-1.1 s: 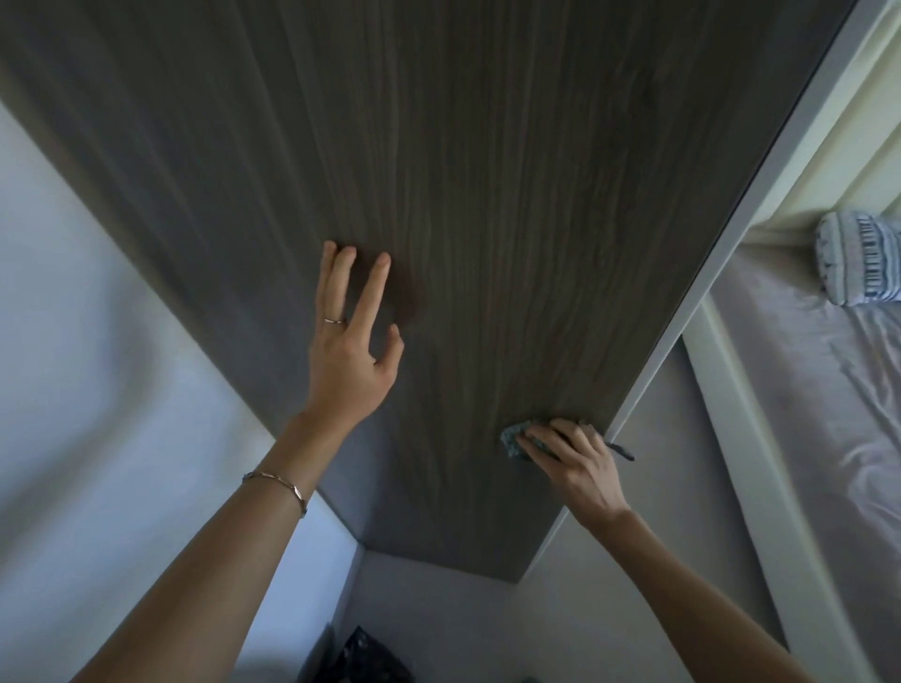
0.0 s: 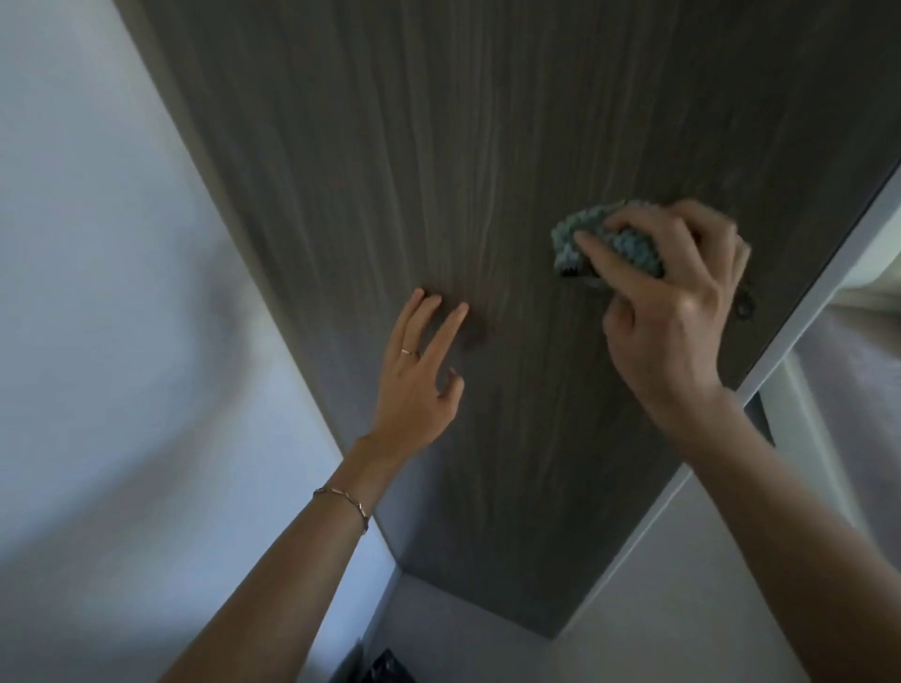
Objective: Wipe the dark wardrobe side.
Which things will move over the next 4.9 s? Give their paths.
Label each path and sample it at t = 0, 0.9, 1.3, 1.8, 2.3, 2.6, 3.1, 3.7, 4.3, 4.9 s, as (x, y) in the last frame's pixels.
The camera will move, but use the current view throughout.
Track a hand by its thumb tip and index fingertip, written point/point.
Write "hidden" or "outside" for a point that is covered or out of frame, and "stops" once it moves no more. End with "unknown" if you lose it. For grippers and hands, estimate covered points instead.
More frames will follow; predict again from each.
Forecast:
green cleaning rag: (614, 245) (504, 188) outside hidden outside (503, 278) (611, 6) (706, 110) (541, 391) (609, 230)
left hand: (455, 364)/(452, 307) (385, 293)/(358, 235) (345, 119)/(310, 36) outside outside (372, 64)/outside (412, 163)/(365, 86) (460, 264)/(430, 208) (454, 278)/(430, 213) (502, 225)/(486, 156)
right hand: (629, 261)/(593, 230) (539, 202)/(496, 164) outside unknown

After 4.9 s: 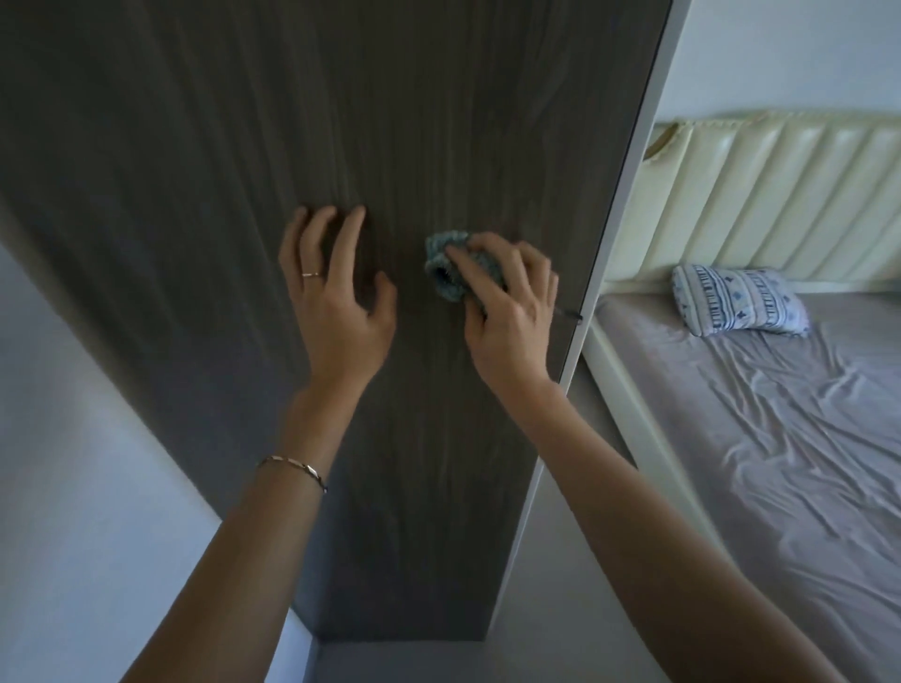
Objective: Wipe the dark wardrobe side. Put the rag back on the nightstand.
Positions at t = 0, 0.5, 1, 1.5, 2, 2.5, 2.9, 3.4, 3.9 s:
green cleaning rag: (459, 266) (579, 333) (771, 335) (715, 285) (647, 219) (604, 198) (573, 222) (544, 272) (529, 303)
left hand: (375, 270)/(352, 217) (512, 334)/(519, 313) (775, 305)/(769, 300) (704, 259)/(707, 264) (639, 201)/(633, 201) (596, 195)/(599, 196) (566, 218)/(566, 220) (535, 275)/(537, 273) (520, 304)/(521, 304)
right hand: (480, 284)/(461, 246) (586, 317)/(583, 306) (767, 316)/(757, 305) (741, 262)/(730, 263) (662, 209)/(663, 205) (614, 186)/(611, 186) (580, 213)/(578, 213) (547, 269)/(547, 267) (537, 304)/(535, 299)

